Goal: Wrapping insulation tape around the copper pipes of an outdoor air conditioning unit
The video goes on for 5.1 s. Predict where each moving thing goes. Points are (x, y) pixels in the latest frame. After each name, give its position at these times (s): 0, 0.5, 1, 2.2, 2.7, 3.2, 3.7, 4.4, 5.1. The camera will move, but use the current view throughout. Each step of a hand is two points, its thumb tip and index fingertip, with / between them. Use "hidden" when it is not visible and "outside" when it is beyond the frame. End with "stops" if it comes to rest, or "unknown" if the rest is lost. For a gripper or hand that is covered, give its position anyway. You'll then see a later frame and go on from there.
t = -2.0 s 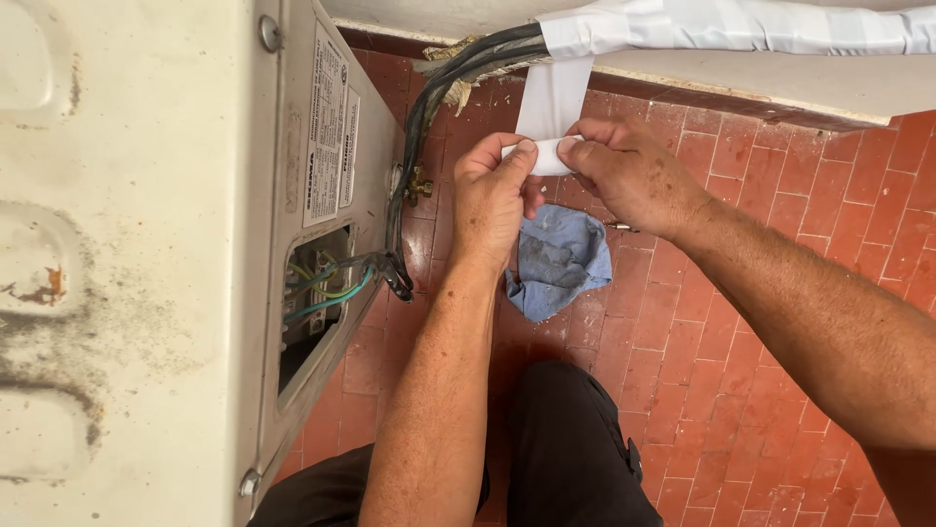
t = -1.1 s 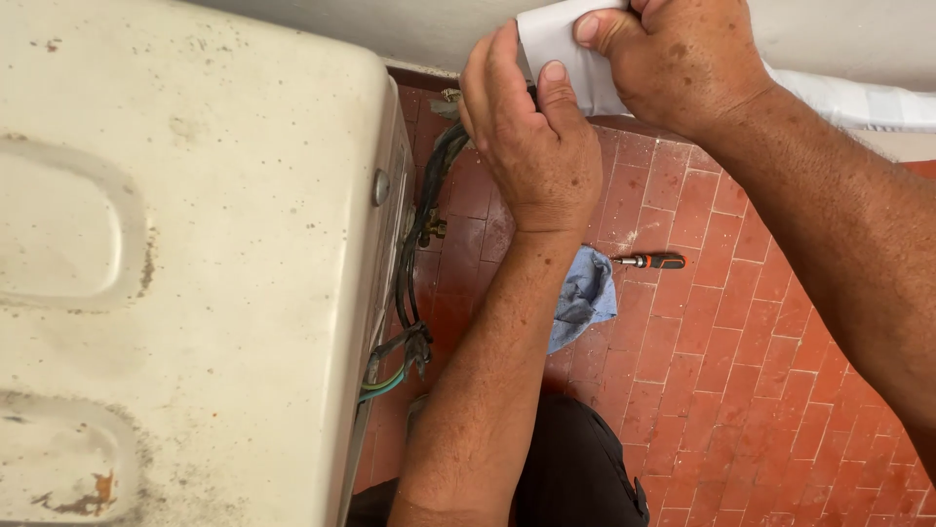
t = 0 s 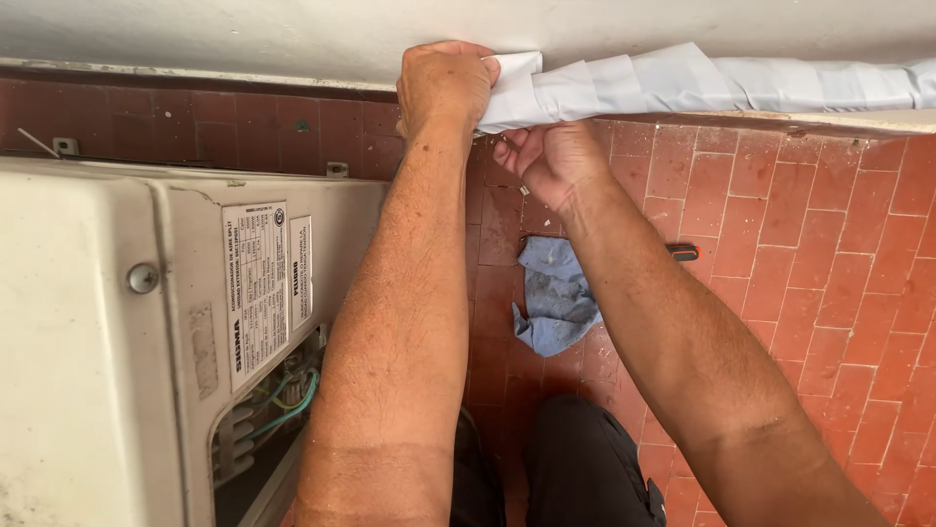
white insulation tape roll: (516, 66) (513, 66) hidden hidden (515, 192) (466, 172) (428, 106) (450, 72) (459, 116)
left hand: (491, 70)/(497, 60) (487, 67)/(493, 60) (519, 64)/(522, 77) (506, 57)/(512, 100) (485, 117)/(448, 83) (444, 201)/(454, 155) (423, 132)/(432, 115) (440, 95)/(445, 70) (455, 61)/(466, 114)
right hand: (525, 106)/(516, 93) (501, 88)/(508, 82) (514, 96)/(515, 90) (489, 139)/(507, 118) (486, 200)/(499, 183) (455, 191)/(455, 165) (437, 163)/(420, 117) (494, 96)/(469, 86) (473, 154)/(473, 125)

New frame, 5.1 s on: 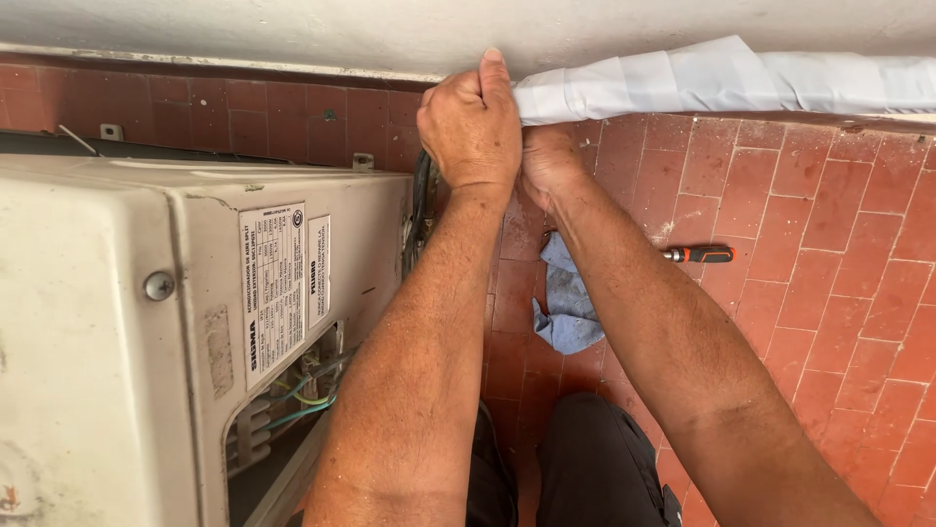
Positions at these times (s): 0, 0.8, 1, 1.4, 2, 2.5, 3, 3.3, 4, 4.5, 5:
white insulation tape roll: (491, 111) (497, 153) (497, 152) (498, 173) (429, 120) (431, 92) (451, 90) (464, 95) (465, 89) hidden hidden
left hand: (489, 56)/(498, 110) (482, 167)/(484, 152) (489, 180)/(487, 158) (496, 196)/(486, 163) (426, 129)/(427, 121) (429, 101)/(439, 94) (437, 109)/(454, 87) (443, 105)/(455, 86) (455, 82)/(475, 109) (457, 73)/(453, 107) (456, 79)/(462, 116)
right hand: (503, 150)/(505, 120) (482, 172)/(492, 138) (487, 187)/(492, 142) (506, 213)/(498, 155) (482, 203)/(471, 148) (510, 101)/(484, 99) (491, 84)/(451, 89) (483, 88)/(476, 94) (463, 102)/(464, 102) (474, 119)/(467, 106) (470, 111)/(478, 101)

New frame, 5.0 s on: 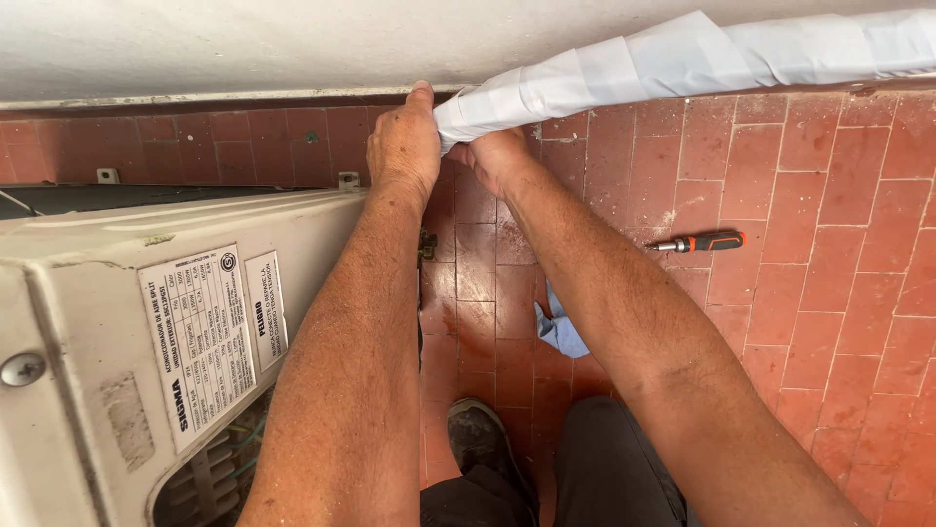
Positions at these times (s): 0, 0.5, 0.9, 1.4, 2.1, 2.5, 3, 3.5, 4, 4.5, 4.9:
white insulation tape roll: hidden hidden (471, 165) (463, 192) (412, 189) hidden hidden hidden hidden hidden hidden
left hand: (416, 81)/(432, 118) (430, 82)/(447, 128) (435, 84)/(447, 129) (424, 87)/(438, 127) (396, 108)/(376, 131) (394, 161)/(381, 146) (373, 132)/(362, 118) (383, 128)/(372, 121) (378, 127)/(383, 136) (373, 129)/(384, 136) (374, 129)/(391, 139)
right hand: (445, 112)/(453, 99) (455, 135)/(460, 124) (459, 174)/(450, 164) (456, 203)/(452, 179) (401, 195)/(407, 186) (394, 192)/(395, 178) (405, 207)/(401, 174) (428, 149)/(427, 135) (424, 145)/(414, 134) (419, 124)/(411, 125) (401, 125)/(398, 123)

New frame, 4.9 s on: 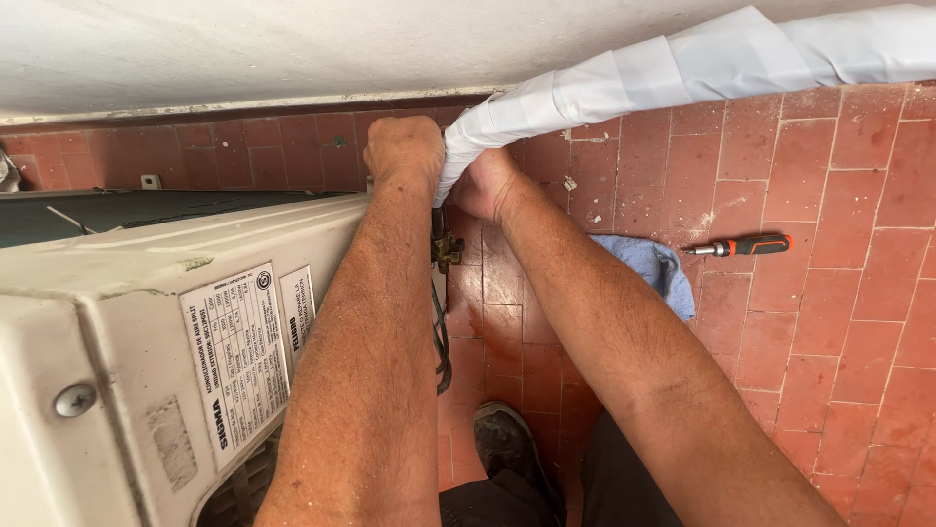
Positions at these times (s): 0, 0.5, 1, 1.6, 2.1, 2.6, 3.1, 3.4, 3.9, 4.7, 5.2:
white insulation tape roll: hidden hidden hidden hidden (466, 190) (504, 202) (482, 249) (442, 236) hidden hidden hidden
left hand: (404, 137)/(421, 147) (418, 135)/(428, 148) (422, 125)/(426, 142) (429, 133)/(430, 147) (420, 123)/(423, 137) (427, 112)/(406, 126) (428, 134)/(426, 135) (431, 173)/(421, 172) (428, 202)/(422, 190) (391, 152)/(388, 138) (392, 136)/(388, 142)
right hand: (430, 131)/(427, 128) (436, 167)/(431, 149) (441, 160)/(434, 154) (445, 159)/(438, 144) (462, 182)/(460, 154) (481, 190)/(493, 181) (468, 246)/(482, 257) (431, 241)/(437, 237) (423, 238)/(423, 214) (419, 273)/(408, 194) (422, 273)/(409, 204)

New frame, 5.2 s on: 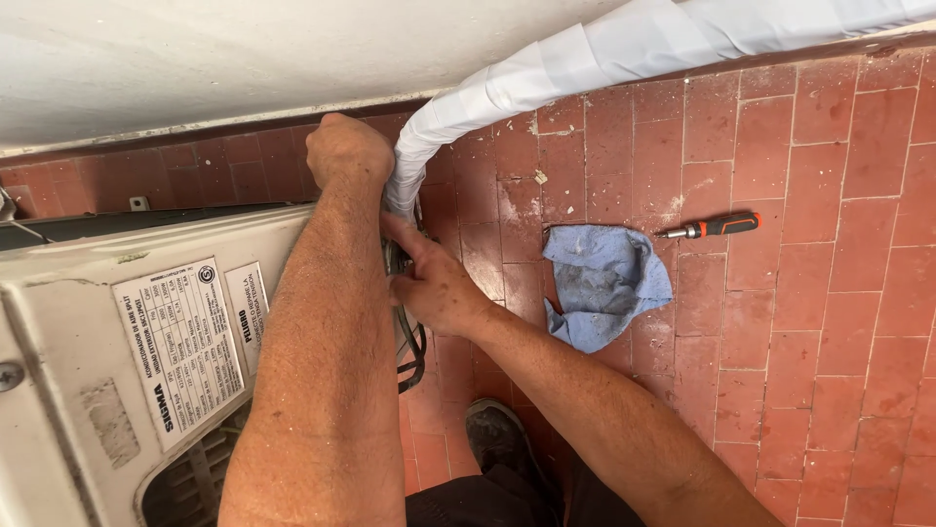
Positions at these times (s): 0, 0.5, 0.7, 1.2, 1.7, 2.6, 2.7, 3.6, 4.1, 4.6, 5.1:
white insulation tape roll: hidden hidden hidden hidden (465, 195) (417, 249) (411, 244) hidden hidden hidden hidden
left hand: (360, 144)/(357, 150) (366, 135)/(368, 146) (375, 142)/(379, 152) (389, 154)/(383, 158) (396, 139)/(392, 147) (392, 134)/(392, 142) (390, 151)/(385, 153) (381, 195)/(377, 187) (372, 180)/(369, 182) (352, 147)/(344, 146) (361, 140)/(359, 149)
right hand: (389, 272)/(373, 207) (436, 165)/(429, 163) (422, 163)/(418, 158) (419, 182)/(419, 170) (441, 192)/(451, 179) (411, 257)/(413, 248) (403, 250)/(407, 243) (395, 259)/(387, 218) (396, 256)/(386, 207) (406, 244)/(391, 203) (445, 215)/(442, 200)

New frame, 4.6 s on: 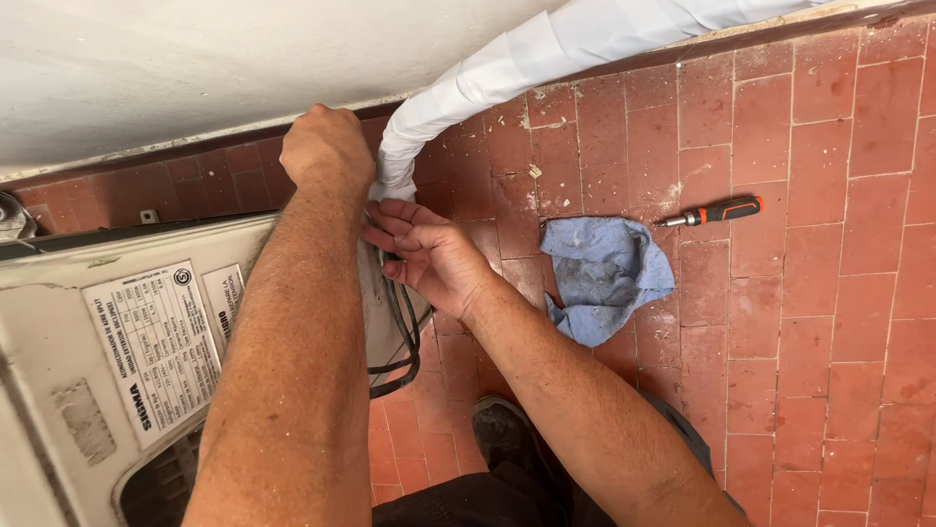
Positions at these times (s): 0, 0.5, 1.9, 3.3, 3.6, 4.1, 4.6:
white insulation tape roll: hidden hidden (436, 199) hidden hidden hidden (449, 175)
left hand: (342, 151)/(335, 151) (354, 144)/(353, 153) (374, 120)/(380, 128) (357, 139)/(329, 128) (378, 145)/(370, 151) (380, 137)/(376, 146) (365, 130)/(368, 146)
right hand: (398, 245)/(381, 204) (438, 214)/(435, 199) (407, 206)/(417, 196) (424, 176)/(428, 161) (410, 168)/(408, 149) (433, 184)/(428, 158) (426, 192)/(422, 167)

